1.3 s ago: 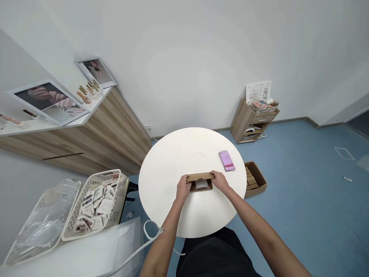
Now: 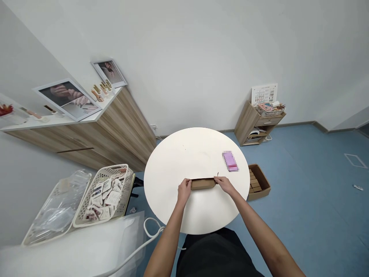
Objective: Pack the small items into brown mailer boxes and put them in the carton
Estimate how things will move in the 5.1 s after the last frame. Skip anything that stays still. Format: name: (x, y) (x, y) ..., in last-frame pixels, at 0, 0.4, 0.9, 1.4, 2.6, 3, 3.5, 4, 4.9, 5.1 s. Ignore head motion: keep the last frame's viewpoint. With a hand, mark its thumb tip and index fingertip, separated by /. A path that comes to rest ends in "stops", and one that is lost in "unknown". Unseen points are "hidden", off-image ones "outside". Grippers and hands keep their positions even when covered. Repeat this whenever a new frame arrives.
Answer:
brown cardboard mailer box: (203, 184) (203, 185) (203, 184) (202, 185) (304, 191) (304, 174) (268, 174) (262, 180) (267, 177) (267, 177)
left hand: (190, 181)/(192, 182) (193, 181)/(192, 182) (191, 187)/(193, 182) (193, 190)/(193, 184) (289, 190)/(287, 182) (278, 186)/(275, 179) (257, 184)/(257, 179) (253, 186)/(253, 180) (264, 183)/(262, 180) (269, 181)/(267, 177)
right hand: (214, 178)/(211, 180) (215, 179)/(212, 178) (216, 183)/(213, 177) (213, 189)/(210, 178) (316, 198)/(310, 186) (306, 177)/(307, 170) (268, 175)/(267, 170) (261, 179)/(258, 176) (268, 182)/(266, 183) (274, 181)/(271, 183)

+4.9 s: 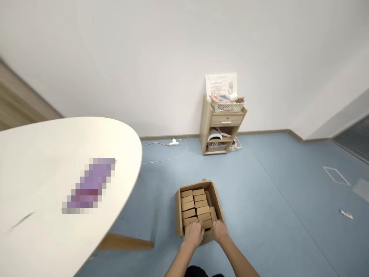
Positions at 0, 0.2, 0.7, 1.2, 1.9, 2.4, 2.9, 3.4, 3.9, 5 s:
left hand: (201, 231)/(203, 222) (185, 242)/(190, 227) unknown
right hand: (214, 226)/(212, 226) (210, 234)/(208, 235) outside unknown

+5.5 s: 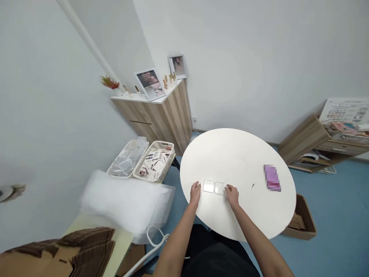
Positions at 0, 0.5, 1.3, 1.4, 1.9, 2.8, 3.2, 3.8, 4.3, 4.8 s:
card of press-on nails: hidden hidden (144, 173) (143, 172) (181, 169) (208, 185) (206, 188) (211, 184) stops
left hand: (198, 184)/(198, 182) (157, 183)/(155, 176) (155, 190)/(154, 180) (155, 189)/(153, 180) (178, 177)/(173, 167) (204, 189)/(211, 179) (203, 194)/(207, 185) (204, 189)/(205, 179) (204, 196)/(211, 186) (210, 201)/(204, 181)
right hand: (226, 187)/(225, 185) (182, 169)/(182, 166) (144, 171)/(144, 173) (145, 169)/(145, 172) (186, 165)/(188, 169) (225, 188)/(226, 187) (223, 189)/(223, 187) (213, 185)/(210, 182) (215, 194)/(210, 186) (215, 191)/(213, 180)

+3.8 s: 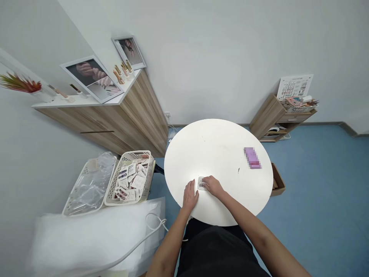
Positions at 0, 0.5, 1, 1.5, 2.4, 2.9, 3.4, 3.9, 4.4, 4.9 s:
clear hinged plastic case: (202, 183) (203, 183) (204, 183) (211, 163) (214, 165) stops
card of press-on nails: (202, 183) (203, 183) (204, 183) (211, 163) (214, 166) stops
white foam wrapping sheet: hidden hidden hidden hidden (104, 241) (104, 241) (104, 241) (97, 248) (72, 271) (156, 196)
left hand: (196, 191)/(196, 180) (198, 197)/(202, 185) (205, 199)/(194, 181) (208, 201)/(196, 181) (134, 256)/(121, 252) (122, 260)/(123, 247) (128, 250)/(123, 241) (111, 255)/(118, 247) (83, 257)/(90, 249) (158, 199)/(162, 193)
right hand: (205, 183)/(202, 181) (209, 191)/(202, 184) (208, 188)/(203, 178) (214, 167)/(211, 159) (144, 232)/(135, 228) (135, 236)/(130, 239) (138, 246)/(122, 242) (127, 248)/(117, 248) (115, 230)/(107, 229) (189, 171)/(185, 170)

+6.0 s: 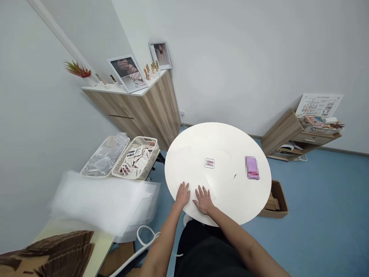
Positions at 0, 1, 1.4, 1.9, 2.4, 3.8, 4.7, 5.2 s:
clear hinged plastic case: (210, 163) (209, 161) (213, 159) (209, 176) (209, 176) (209, 181) (207, 174) (207, 174)
card of press-on nails: (210, 163) (209, 161) (213, 159) (209, 176) (209, 176) hidden hidden hidden
white foam wrapping sheet: (192, 178) (204, 173) (204, 173) (204, 173) (211, 181) (211, 173) (209, 169) (210, 167)
left hand: (187, 191)/(188, 183) (197, 192)/(192, 175) (206, 190)/(204, 172) (201, 195)/(203, 186) (199, 191)/(203, 192) (203, 184)/(209, 177) (202, 172)/(203, 168) (204, 178)/(208, 171)
right hand: (193, 200)/(194, 190) (212, 167)/(212, 157) (214, 164)/(216, 154) (212, 181)/(211, 170) (211, 198)/(211, 192) (210, 184)/(208, 178) (209, 172)/(208, 170) (210, 174)/(207, 168)

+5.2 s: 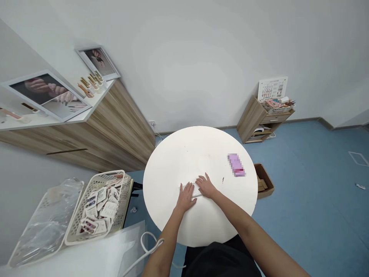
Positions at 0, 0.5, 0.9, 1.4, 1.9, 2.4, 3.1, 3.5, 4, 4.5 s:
clear hinged plastic case: (196, 190) (198, 200) (198, 193) (196, 187) hidden hidden hidden hidden hidden hidden
white foam wrapping sheet: (195, 189) (198, 198) (198, 193) (196, 186) (198, 189) (197, 192) (195, 194) (198, 187) (198, 186) (196, 185)
left hand: (194, 197)/(196, 186) (198, 206)/(198, 196) (196, 196)/(195, 196) (193, 194)/(195, 184) (202, 202)/(200, 189) (203, 208)/(203, 195) (190, 203)/(188, 205) (199, 198)/(199, 199) (202, 205)/(205, 198) (202, 201)/(206, 192)
right hand: (199, 189)/(195, 183) (204, 205)/(198, 195) (202, 194)/(199, 192) (198, 184)/(197, 180) (210, 189)/(217, 187) (207, 196)/(203, 188) (205, 204)/(200, 198) (206, 207)/(202, 201) (208, 196)/(202, 196) (201, 190)/(198, 191)

